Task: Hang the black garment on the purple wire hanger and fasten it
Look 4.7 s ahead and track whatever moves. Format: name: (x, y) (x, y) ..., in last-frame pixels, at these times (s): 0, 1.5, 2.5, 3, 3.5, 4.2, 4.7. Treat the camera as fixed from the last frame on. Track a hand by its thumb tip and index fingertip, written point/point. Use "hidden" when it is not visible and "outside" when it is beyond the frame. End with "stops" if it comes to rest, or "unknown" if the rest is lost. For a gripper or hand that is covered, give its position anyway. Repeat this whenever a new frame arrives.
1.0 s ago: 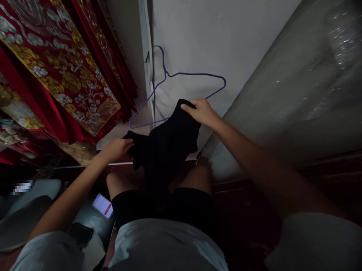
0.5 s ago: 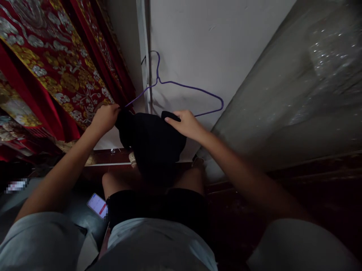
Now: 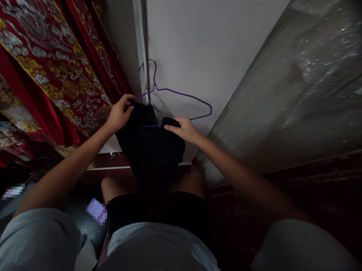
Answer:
black garment: (152, 149) (165, 127) (150, 142) (151, 133) (154, 138) stops
purple wire hanger: (159, 104) (162, 93) (132, 109) (134, 93) (148, 106) stops
left hand: (130, 108)/(136, 100) (130, 87)/(133, 89) (114, 102)/(109, 94) (147, 141)/(146, 128) (153, 162)/(151, 165) (162, 161)/(163, 159) (160, 164)/(161, 163)

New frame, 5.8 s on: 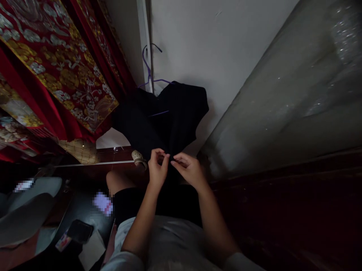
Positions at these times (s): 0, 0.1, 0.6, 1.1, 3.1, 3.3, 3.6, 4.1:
black garment: (162, 130) (162, 130) (165, 131) (163, 135) (148, 153) (143, 165) (144, 169) (159, 146)
left hand: (167, 155)/(165, 152) (168, 155)/(170, 155) (152, 104)/(153, 106) (149, 101)/(148, 103) (114, 115)/(116, 125) (131, 135)/(131, 139) (153, 146)/(154, 140) (132, 150)/(131, 152)
right hand: (171, 162)/(172, 161) (170, 162)/(172, 162) (172, 164)/(177, 167) (157, 106)/(155, 97) (173, 133)/(171, 129) (150, 139)/(144, 143) (145, 148)/(143, 150) (168, 110)/(167, 104)

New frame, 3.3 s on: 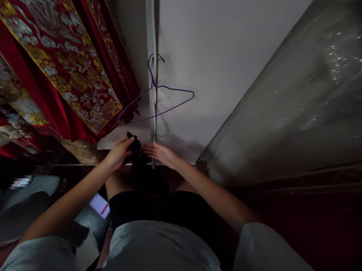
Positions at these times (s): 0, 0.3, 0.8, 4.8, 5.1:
black garment: (144, 167) (146, 172) (160, 149) (145, 132) (153, 135)
left hand: (134, 137)/(133, 141) (155, 149)/(157, 144) (133, 152)/(132, 154) (133, 158)/(132, 157) (149, 167)/(143, 157)
right hand: (152, 142)/(146, 146) (147, 151)/(145, 153) (171, 115)/(171, 109) (153, 151)/(158, 153) (163, 160)/(166, 168)

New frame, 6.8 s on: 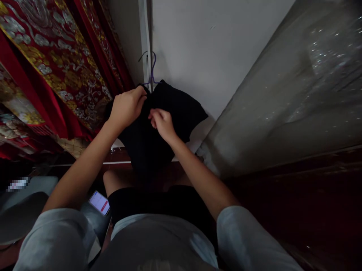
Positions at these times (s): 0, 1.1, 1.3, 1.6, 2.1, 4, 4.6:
black garment: (155, 129) (148, 126) (157, 127) (158, 140) (163, 147) (163, 131) (140, 151)
purple wire hanger: (153, 92) (153, 92) (153, 92) (153, 92) (153, 92) (158, 91) (125, 102)
left hand: (144, 97)/(145, 95) (98, 108)/(106, 114) (124, 131)/(126, 137) (136, 129)/(138, 131) (149, 157)/(148, 159) (127, 90)/(126, 100) (131, 90)/(137, 104)
right hand: (151, 109)/(150, 118) (153, 133)/(157, 138) (155, 131)/(158, 137) (147, 151)/(146, 138) (161, 110)/(159, 111) (200, 82)/(190, 95) (146, 159)/(144, 158)

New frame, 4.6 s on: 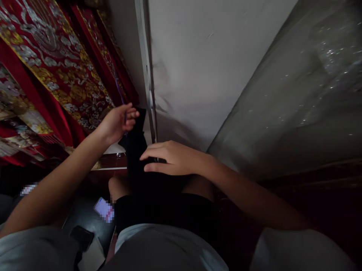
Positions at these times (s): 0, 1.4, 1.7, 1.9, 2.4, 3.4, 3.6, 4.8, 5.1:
black garment: (141, 158) (159, 131) (163, 142) (164, 140) (162, 140) (154, 138) (157, 138) (150, 137) (160, 150)
purple wire hanger: (124, 113) (151, 87) (152, 108) stops
left hand: (132, 100)/(138, 113) (148, 145)/(147, 146) (158, 163)/(161, 164) (161, 167)/(153, 154) (166, 174)/(165, 172) (170, 176)/(170, 179) (162, 136)/(162, 128) (113, 147)/(125, 150) (134, 151)/(137, 153)
right hand: (146, 168)/(144, 166) (196, 91)/(193, 94) (202, 116)/(200, 118) (190, 150)/(193, 148) (163, 172)/(168, 171) (161, 103)/(162, 105) (166, 107)/(167, 109) (157, 143)/(160, 147) (169, 156)/(170, 156)

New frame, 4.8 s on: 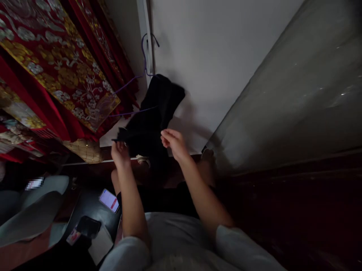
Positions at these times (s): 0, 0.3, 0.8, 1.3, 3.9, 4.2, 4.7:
black garment: (152, 126) (163, 140) (167, 164) (157, 151) (149, 168) (164, 125) (163, 129)
purple wire hanger: (141, 90) (141, 90) (141, 90) (141, 90) (147, 139) (179, 80) (161, 88)
left hand: (113, 140)/(126, 141) (136, 142)/(138, 145) (163, 152)/(169, 143) (127, 150)/(126, 154) (181, 116)/(182, 114) (111, 102)/(122, 104) (137, 138)/(136, 137)
right hand: (160, 132)/(163, 137) (173, 146)/(174, 146) (164, 148)/(161, 144) (171, 112)/(169, 112) (161, 123)/(158, 112) (197, 101)/(208, 86) (182, 113)/(186, 93)

